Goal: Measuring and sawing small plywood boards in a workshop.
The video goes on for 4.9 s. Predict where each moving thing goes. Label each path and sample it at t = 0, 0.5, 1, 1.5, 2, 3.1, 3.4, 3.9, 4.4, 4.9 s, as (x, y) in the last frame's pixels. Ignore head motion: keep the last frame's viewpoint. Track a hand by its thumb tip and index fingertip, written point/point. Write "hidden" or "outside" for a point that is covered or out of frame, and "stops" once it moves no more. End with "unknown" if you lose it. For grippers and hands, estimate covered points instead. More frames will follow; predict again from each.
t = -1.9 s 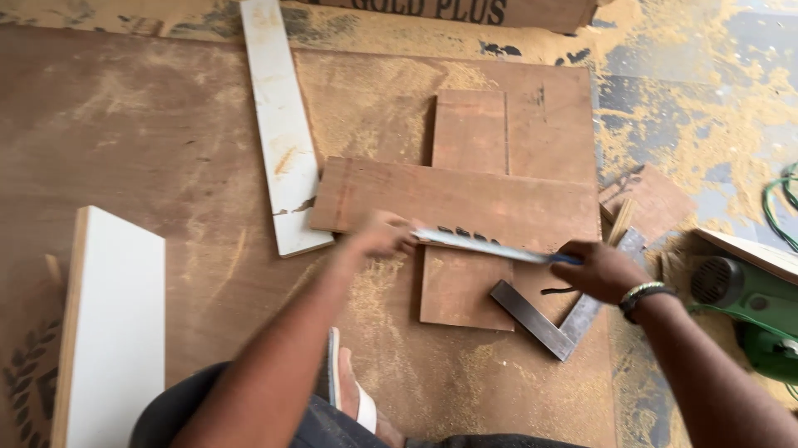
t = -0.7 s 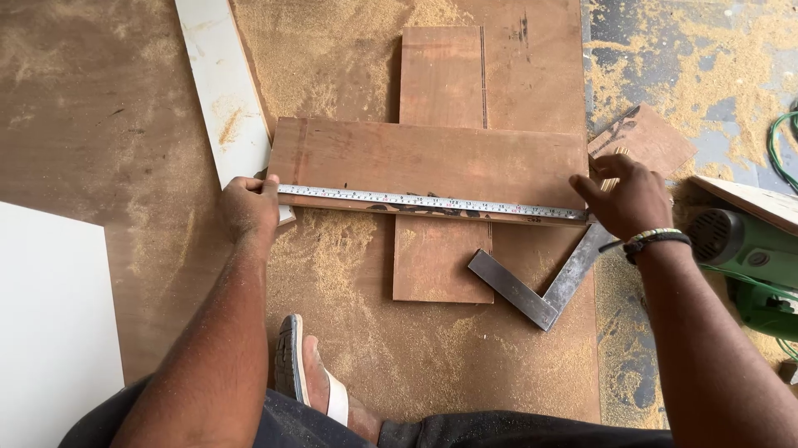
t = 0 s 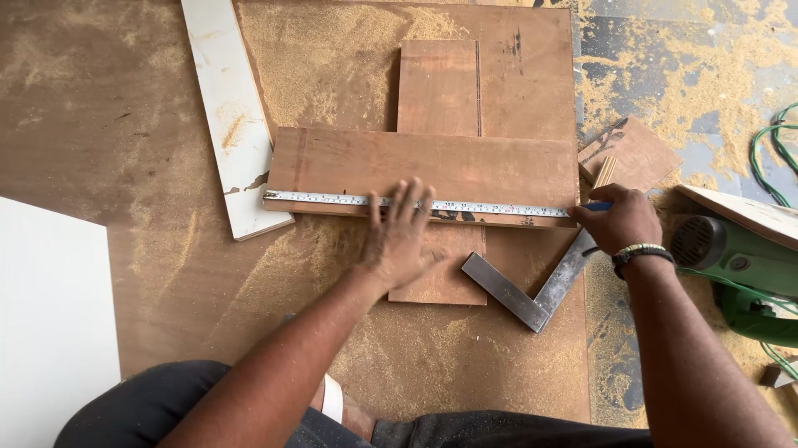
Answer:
blue and white tape measure: (598, 208) (601, 245) (495, 208) (481, 212) (478, 214) (624, 196) (622, 183) stops
pink pen: hidden hidden hidden (541, 193) (494, 173) (639, 170) (774, 134) (553, 180) (566, 180) (561, 183)
left hand: (445, 243)/(420, 179) (456, 271)/(442, 200) (458, 264)/(446, 193) (460, 267)/(450, 192) stops

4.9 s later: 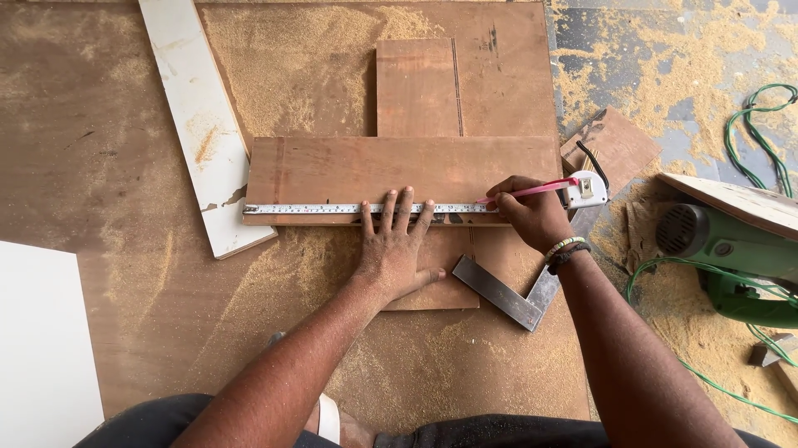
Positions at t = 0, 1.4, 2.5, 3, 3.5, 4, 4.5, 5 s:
blue and white tape measure: (586, 189) (588, 189) (598, 194) (486, 264) (578, 358) stops
metal try square: (526, 304) (526, 304) (526, 304) (526, 304) (556, 299) (570, 286) (452, 204) (457, 195)
pink pen: (532, 190) (534, 190) (630, 203) (541, 259) (609, 289) (679, 284) (521, 240) (495, 230)
left hand: (443, 278)/(428, 203) (443, 277)/(429, 203) (442, 266)/(427, 204) (454, 294)/(444, 277) (490, 328)/(506, 284) (498, 318)/(504, 297) (427, 272)/(422, 235) (433, 264)/(425, 220)
right hand: (501, 196)/(491, 196) (502, 196)/(491, 196) (591, 195)/(615, 186) (502, 261)/(504, 242) (589, 292)/(600, 296) (669, 250)/(630, 260) (514, 225)/(496, 237) (471, 232)/(472, 249)

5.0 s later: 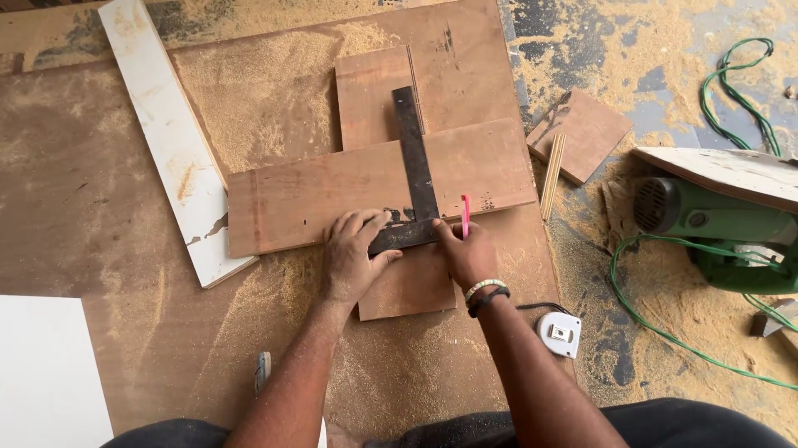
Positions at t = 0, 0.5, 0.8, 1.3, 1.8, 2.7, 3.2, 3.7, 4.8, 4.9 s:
metal try square: (419, 187) (415, 174) stops
pink pen: (465, 217) (449, 220) (462, 213) (462, 215) (463, 215) (465, 217) (464, 219) (466, 217) (465, 215) (456, 218)
left hand: (402, 258)/(388, 215) (412, 253)/(413, 177) (410, 247)/(418, 172) (416, 253)/(416, 175) (415, 250)/(417, 172) (426, 256)/(416, 181) (427, 258)/(414, 181) (428, 260)/(416, 181) (429, 254)/(418, 176) (429, 252)/(418, 177)

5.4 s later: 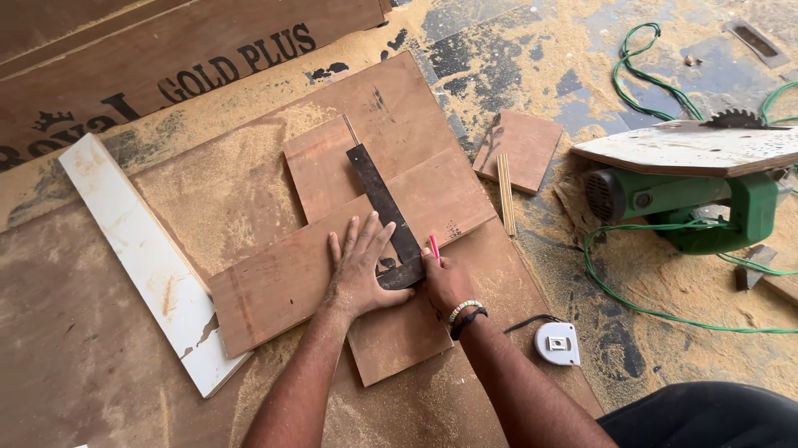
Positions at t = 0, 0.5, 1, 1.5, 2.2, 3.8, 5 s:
pink pen: (435, 250) (435, 251) (433, 250) (461, 214) (405, 186) hidden hidden
right hand: (424, 248)/(424, 278) (425, 250)/(425, 278) (423, 250)/(422, 275) (461, 200)/(439, 213) (397, 184)/(394, 186) unknown

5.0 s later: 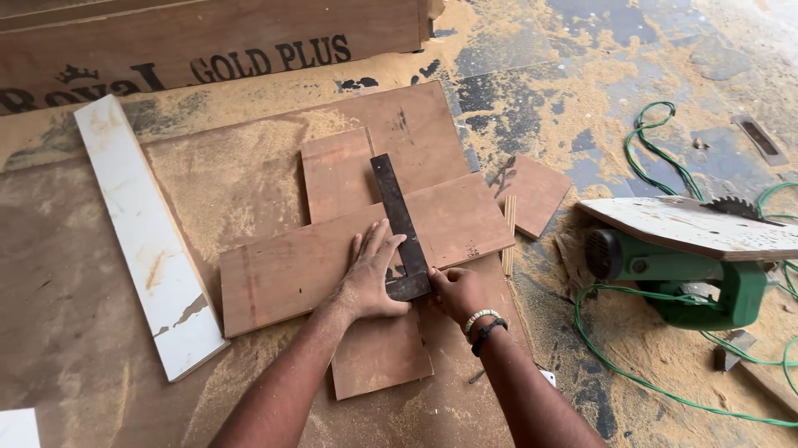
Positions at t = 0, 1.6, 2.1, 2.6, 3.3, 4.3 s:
green circular saw with plywood base: (686, 261) (686, 261) (686, 261) (655, 225) (539, 283) (536, 265)
left hand: (403, 306)/(402, 233) (410, 307)/(395, 233) (403, 312)/(394, 228) (407, 308)/(399, 229) (415, 302)/(405, 226) (417, 296)/(403, 222)

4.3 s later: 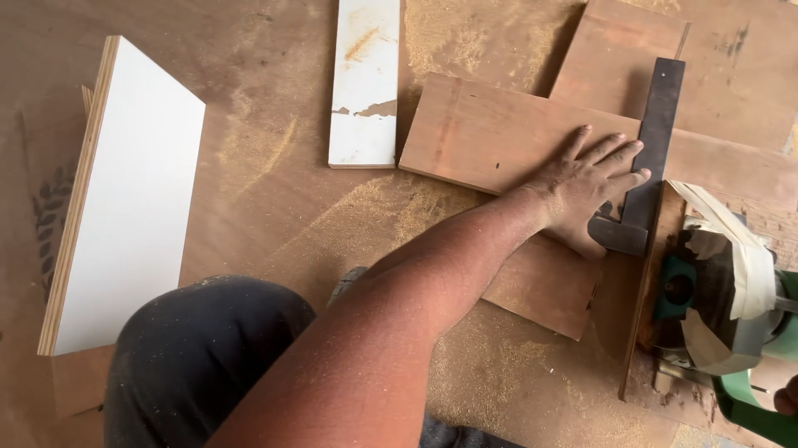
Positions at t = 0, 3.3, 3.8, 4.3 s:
long brown plywood board with leaf print: (611, 168) (611, 168) (611, 168) (587, 156)
green circular saw with plywood base: (717, 305) outside stops
left hand: (593, 260)/(641, 166) (595, 245)/(616, 203) (598, 245)/(608, 200) (596, 252)/(610, 206)

